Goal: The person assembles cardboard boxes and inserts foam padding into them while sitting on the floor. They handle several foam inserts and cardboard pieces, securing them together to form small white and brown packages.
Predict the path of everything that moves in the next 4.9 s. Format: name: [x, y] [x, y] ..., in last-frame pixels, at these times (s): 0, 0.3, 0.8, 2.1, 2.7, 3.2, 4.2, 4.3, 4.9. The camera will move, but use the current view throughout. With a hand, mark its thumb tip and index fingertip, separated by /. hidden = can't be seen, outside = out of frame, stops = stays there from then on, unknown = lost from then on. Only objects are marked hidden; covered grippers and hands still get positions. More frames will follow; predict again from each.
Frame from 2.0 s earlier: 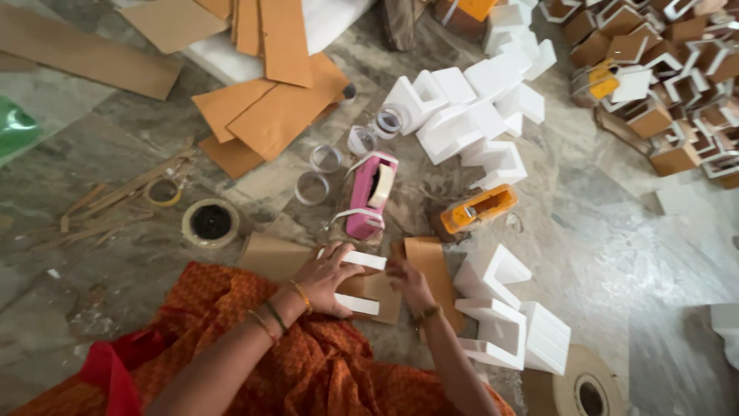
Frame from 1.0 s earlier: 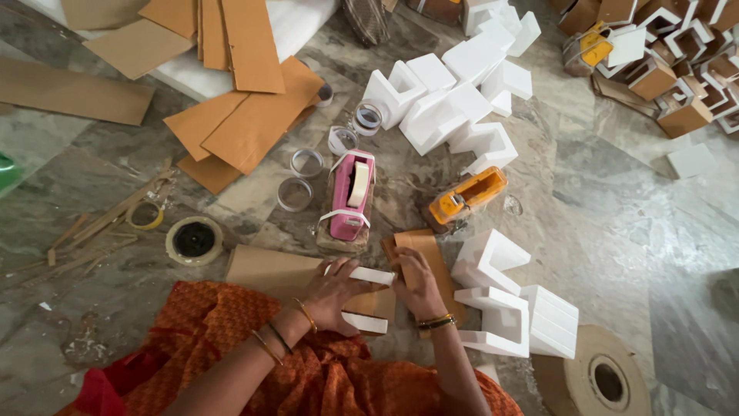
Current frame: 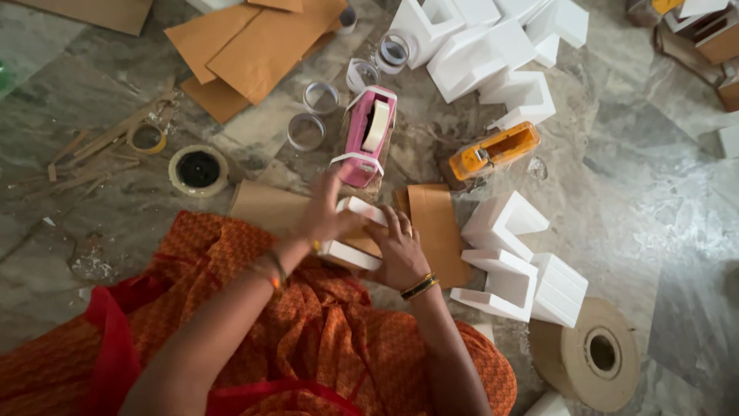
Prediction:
cardboard-covered U-shaped foam piece: [356, 236] [357, 239] [357, 241] [359, 240] [357, 244] [358, 254] [376, 252] [374, 258] [355, 251]
left hand: [365, 218]/[351, 165] [365, 155]/[349, 164] [362, 214]/[359, 215] [350, 222]/[353, 192] [365, 207]/[350, 207] [356, 212]/[349, 205] [355, 243]/[365, 200] [358, 245]/[371, 202] [349, 223]/[351, 221]
right hand: [358, 277]/[365, 226] [356, 275]/[368, 224] [363, 278]/[367, 226] [366, 277]/[368, 238] [366, 282]/[366, 243] [364, 291]/[369, 257] [388, 236]/[408, 198] [384, 238]/[392, 198] [373, 240]/[380, 205]

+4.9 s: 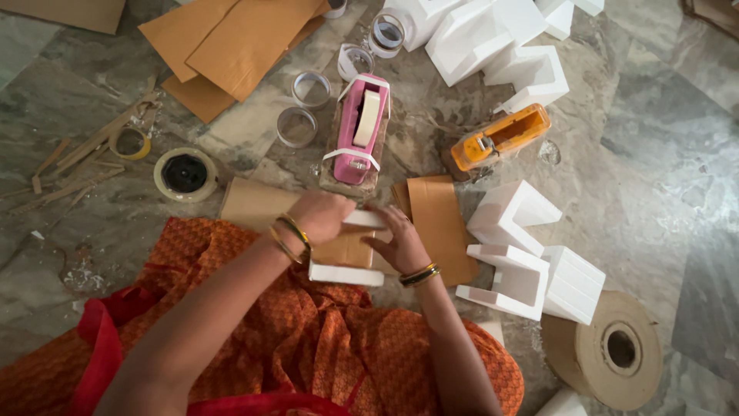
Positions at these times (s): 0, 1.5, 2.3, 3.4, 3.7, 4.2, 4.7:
cardboard-covered U-shaped foam piece: [346, 247] [349, 241] [353, 243] [331, 220] stops
left hand: [339, 216]/[341, 214] [342, 218]/[338, 183] [341, 204]/[331, 206] [333, 221]/[339, 171] [335, 217]/[338, 173] [335, 222]/[342, 176] [330, 228]/[338, 179]
right hand: [365, 236]/[371, 199] [373, 228]/[376, 203] [371, 226]/[374, 203] [382, 143]/[378, 146] [374, 190]/[369, 187] [355, 209]/[364, 210] [351, 208]/[363, 203]

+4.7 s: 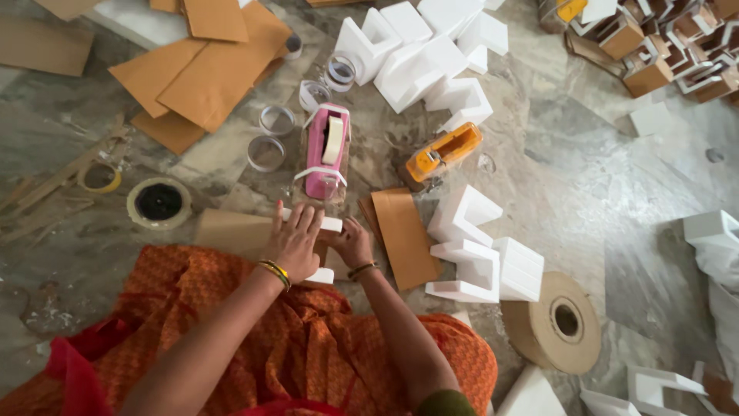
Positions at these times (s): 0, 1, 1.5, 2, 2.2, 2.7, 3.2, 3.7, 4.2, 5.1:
cardboard-covered U-shaped foam piece: [314, 245] [304, 275] [329, 253] [326, 263] [325, 260] [323, 248] [322, 250] [319, 250] [322, 256] [324, 264]
left hand: [312, 252]/[316, 207] [301, 281]/[305, 243] [302, 294]/[290, 255] [326, 167]/[315, 174] [324, 169]/[312, 182] [334, 226]/[333, 232] [327, 241]/[320, 243] [327, 241]/[324, 241] [349, 295]/[342, 289] [336, 205]/[331, 211]
right hand: [327, 235]/[338, 230] [321, 231]/[324, 233] [351, 256]/[366, 233] [342, 250]/[349, 232] [343, 249]/[349, 233] [341, 242]/[348, 223] [345, 239]/[349, 219] [343, 240]/[346, 219] [349, 253]/[349, 228] [347, 255]/[344, 230]

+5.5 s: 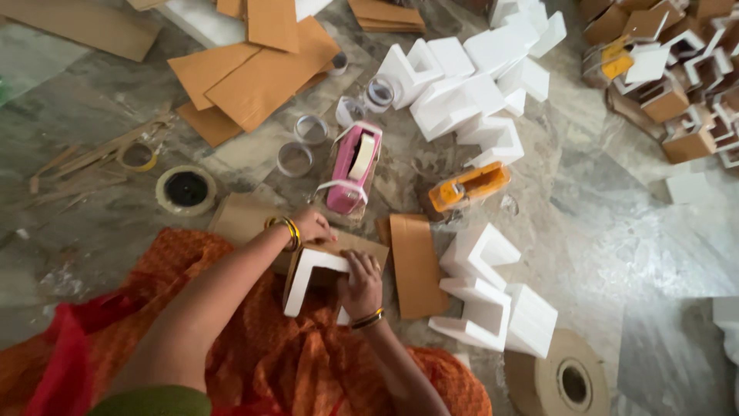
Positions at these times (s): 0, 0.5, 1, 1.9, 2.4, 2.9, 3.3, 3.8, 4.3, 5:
cardboard-covered U-shaped foam piece: [320, 281] [329, 276] [334, 274] hidden hidden hidden hidden hidden hidden hidden
left hand: [335, 237]/[328, 235] [333, 244]/[323, 234] [277, 231]/[268, 229] [264, 252]/[240, 226] [271, 281]/[240, 273] [252, 310]/[227, 286] [242, 327]/[211, 323] [262, 351]/[224, 356] [253, 357]/[214, 355] [286, 299]/[267, 283]
right hand: [345, 277]/[344, 251] [344, 288]/[362, 259] [355, 295]/[368, 280] [371, 292]/[373, 284] [328, 344]/[330, 337] [343, 365]/[346, 358] [315, 379]/[315, 374] [333, 338]/[333, 326] [384, 286]/[415, 248] [465, 319]/[484, 306]

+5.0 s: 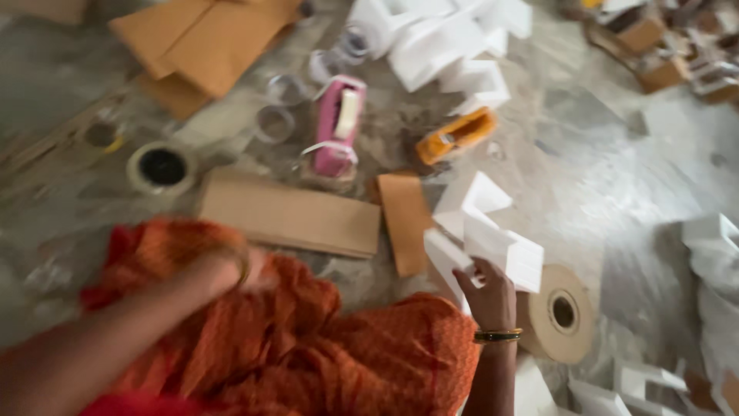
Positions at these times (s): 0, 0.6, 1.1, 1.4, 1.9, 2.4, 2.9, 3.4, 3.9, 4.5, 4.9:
white U-shaped foam piece: [464, 254] [339, 239] [335, 226] [327, 220] [316, 224] [312, 222] [310, 221] [302, 219] [292, 212] [297, 210] [302, 220]
long tan cardboard strip: [291, 214] [291, 214] [260, 214] [257, 217] [247, 219] [246, 221] [245, 216] [258, 218] [255, 213] [339, 219] [328, 235]
left hand: [280, 276]/[259, 264] [224, 236]/[211, 200] [225, 221]/[196, 187] [217, 182]/[207, 192] [216, 211]/[197, 183] [216, 219]/[193, 183] [223, 190]/[213, 188] [248, 191]/[246, 192] [276, 206]/[264, 197] [281, 204]/[260, 199] [319, 259]/[278, 192]
right hand: [457, 271]/[473, 257] [337, 253]/[348, 248] [354, 244]/[376, 218] [347, 239]/[367, 220] [337, 242]/[355, 221] [332, 240]/[355, 216] [331, 238]/[352, 214] [320, 234]/[340, 206] [346, 223]/[356, 215] [376, 217]/[361, 216] [356, 222]/[333, 228]

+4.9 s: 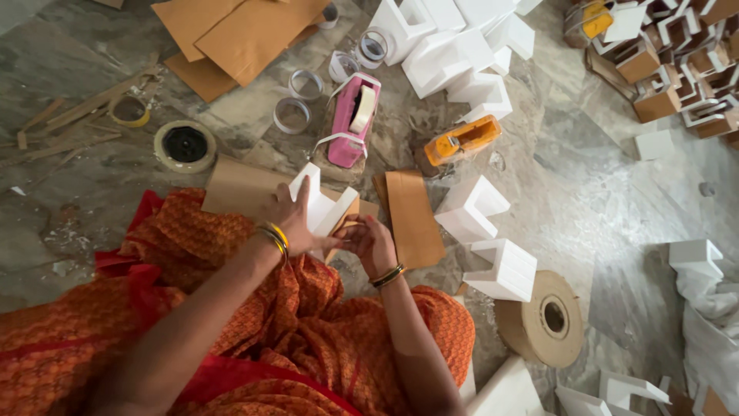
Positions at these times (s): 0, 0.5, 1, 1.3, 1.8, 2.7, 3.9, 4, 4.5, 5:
white U-shaped foam piece: [321, 208] [333, 212] [336, 211] [336, 213] [311, 220] [325, 213] stops
long tan cardboard strip: [344, 225] [347, 240] [348, 238] [348, 242] hidden hidden hidden hidden hidden hidden
short orange cardboard sheet: [413, 218] [413, 218] [414, 220] [388, 201] [341, 216] [340, 221] [331, 207] [331, 206] [330, 208] [326, 217]
left hand: [334, 247]/[300, 178] [324, 254]/[335, 184] [322, 252]/[338, 186] [329, 251]/[327, 173] [327, 246]/[335, 202] [329, 249]/[320, 204] [333, 254]/[319, 186] [332, 253]/[319, 186] [331, 252]/[314, 194] [329, 256]/[312, 198]
right hand: [373, 216]/[350, 219] [402, 230]/[416, 216] [399, 249]/[439, 219] [365, 257]/[393, 215] [333, 267]/[346, 217] [333, 270]/[338, 233] [318, 229]/[334, 242] [317, 229]/[333, 240] [314, 237]/[328, 241] [341, 225]/[328, 214]

